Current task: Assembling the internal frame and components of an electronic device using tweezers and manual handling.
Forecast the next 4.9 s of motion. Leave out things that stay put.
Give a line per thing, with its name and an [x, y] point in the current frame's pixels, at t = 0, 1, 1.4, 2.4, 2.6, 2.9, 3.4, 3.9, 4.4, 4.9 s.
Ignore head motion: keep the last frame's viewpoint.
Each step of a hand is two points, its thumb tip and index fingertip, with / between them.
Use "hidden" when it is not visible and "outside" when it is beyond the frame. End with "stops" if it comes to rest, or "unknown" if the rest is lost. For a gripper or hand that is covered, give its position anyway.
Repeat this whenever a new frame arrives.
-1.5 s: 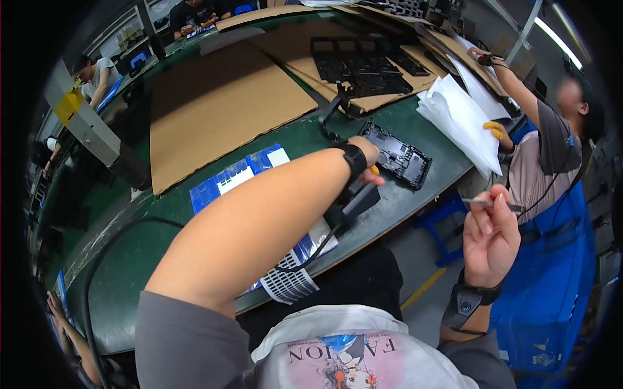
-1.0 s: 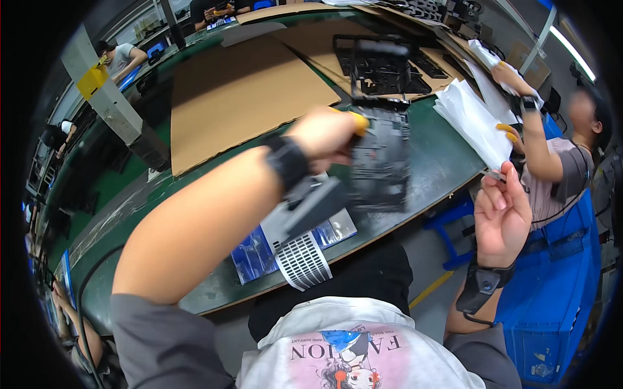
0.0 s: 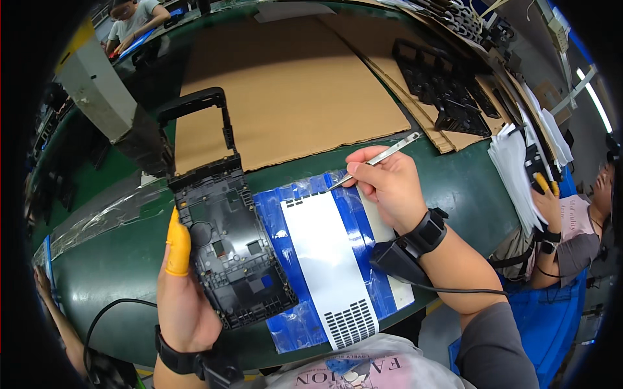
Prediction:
metal tweezers: [375, 160] [358, 273] [363, 233] [369, 163] [368, 163] [374, 175] [349, 260] [346, 258] [364, 270] [468, 231]
black plastic device frame: [226, 233] [278, 247] [278, 247] [213, 232] [214, 233] [244, 239] [288, 256] [286, 255] [264, 275] [100, 177]
left hand: [178, 226]/[203, 202] [237, 267]/[242, 223] [255, 277]/[240, 221] [156, 239]/[186, 210] [164, 238]/[191, 206] [196, 236]/[217, 208] [240, 266]/[240, 224] [239, 269]/[236, 224] [251, 327]/[196, 253] [89, 178]/[89, 172]
right hand: [354, 166]/[351, 159] [333, 288]/[325, 268] unknown

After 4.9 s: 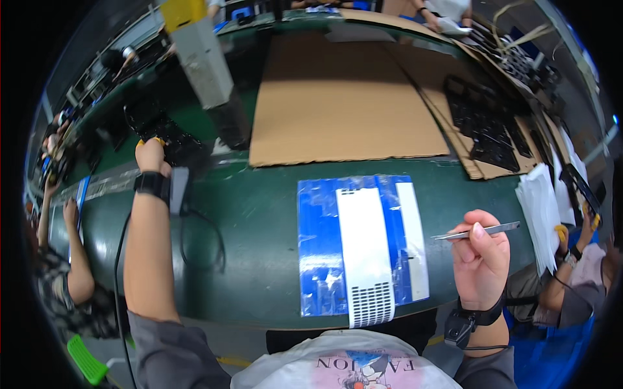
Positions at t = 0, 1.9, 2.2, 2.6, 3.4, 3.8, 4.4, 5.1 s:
metal tweezers: [477, 231] [507, 230] [403, 170] [404, 173] [384, 234] [381, 235] [392, 244] [503, 243]
black plastic device frame: [170, 139] [182, 125] stops
black plastic device frame: hidden [371, 189] [296, 174] [304, 179] [320, 209] [316, 208] [312, 213] [177, 118]
left hand: [156, 138]/[157, 133] [350, 209]/[319, 135] [255, 187]/[266, 156] [269, 195]/[268, 170] [301, 213]/[296, 187] [296, 216]/[295, 187] [313, 277]/[274, 194] [152, 125]/[133, 134]
right hand: [479, 227]/[470, 213] [508, 226]/[500, 213] [384, 173]/[383, 169] [385, 175]/[384, 168] [363, 243]/[359, 225] [361, 242]/[357, 224] [374, 252]/[367, 235] [505, 241]/[500, 229]

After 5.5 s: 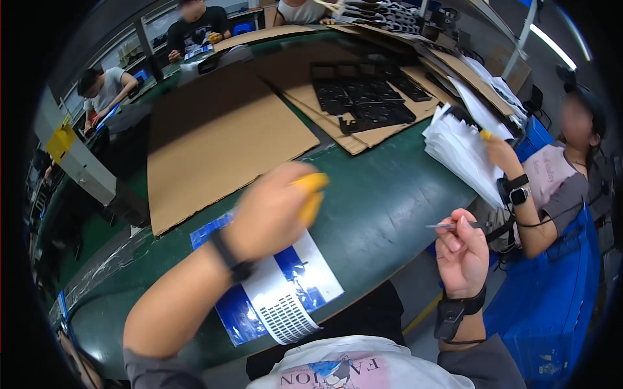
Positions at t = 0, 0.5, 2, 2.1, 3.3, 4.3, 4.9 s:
metal tweezers: [454, 226] [503, 281] [257, 197] [256, 198] [238, 272] [250, 197] [253, 200]
black plastic device frame: [377, 119] [376, 122] [177, 261] [179, 258] [215, 261] [146, 259] [169, 249]
left hand: [310, 201]/[318, 185] [375, 120]/[372, 119] [149, 263]/[155, 248] [149, 262]/[154, 248] [174, 280]/[177, 255] [115, 280]/[112, 256] [134, 267]/[134, 248]
right hand: [465, 221]/[457, 212] [508, 277]/[504, 272] [242, 208]/[243, 202] [242, 208]/[242, 202] [227, 281]/[220, 266] [234, 208]/[235, 202] [238, 210]/[238, 204]

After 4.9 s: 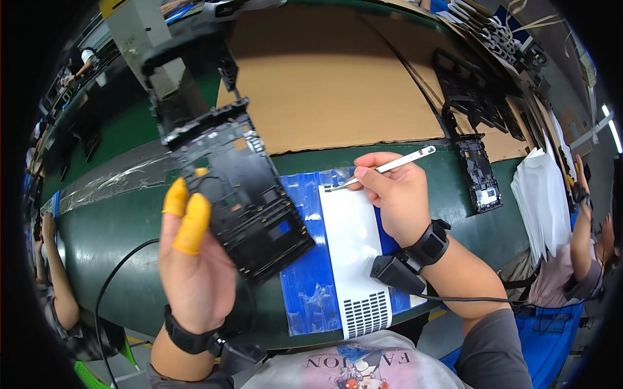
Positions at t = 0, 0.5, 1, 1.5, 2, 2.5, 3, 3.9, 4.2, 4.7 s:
metal tweezers: [384, 168] [370, 256] [350, 256] [355, 262] [515, 250] [523, 255] [461, 215] hidden hidden hidden
black plastic device frame: [226, 180] [314, 225] [317, 225] [316, 225] [104, 176] [130, 116] stops
left hand: [193, 205]/[196, 172] [267, 249]/[277, 214] [267, 252]/[270, 212] [295, 271]/[275, 216] [87, 178]/[88, 168] [90, 128]/[80, 118] [435, 240]/[475, 201] [505, 322]/[505, 293] [473, 293]/[476, 275] [482, 272]/[485, 263]
right hand: [361, 173]/[359, 164] [354, 253]/[349, 228] [350, 249]/[344, 224] [350, 252]/[347, 227] [507, 234]/[501, 215] [516, 243]/[511, 232] [429, 229]/[429, 214] unknown

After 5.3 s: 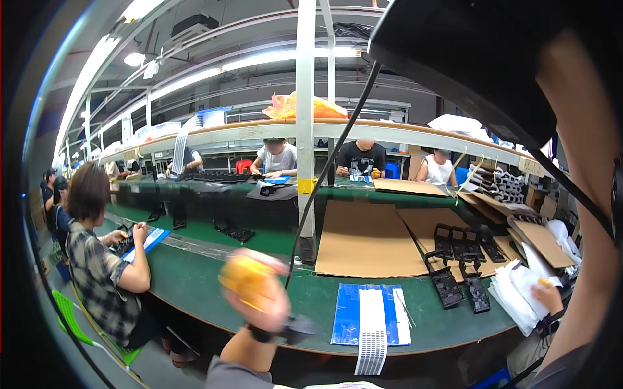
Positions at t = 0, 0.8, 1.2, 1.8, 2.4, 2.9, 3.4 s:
left hand: [252, 286]/[266, 269] [174, 254]/[180, 242] [389, 335]/[405, 330] [323, 380]/[329, 383] [248, 244]/[250, 240] [312, 296]/[318, 289] [209, 204]/[208, 196]

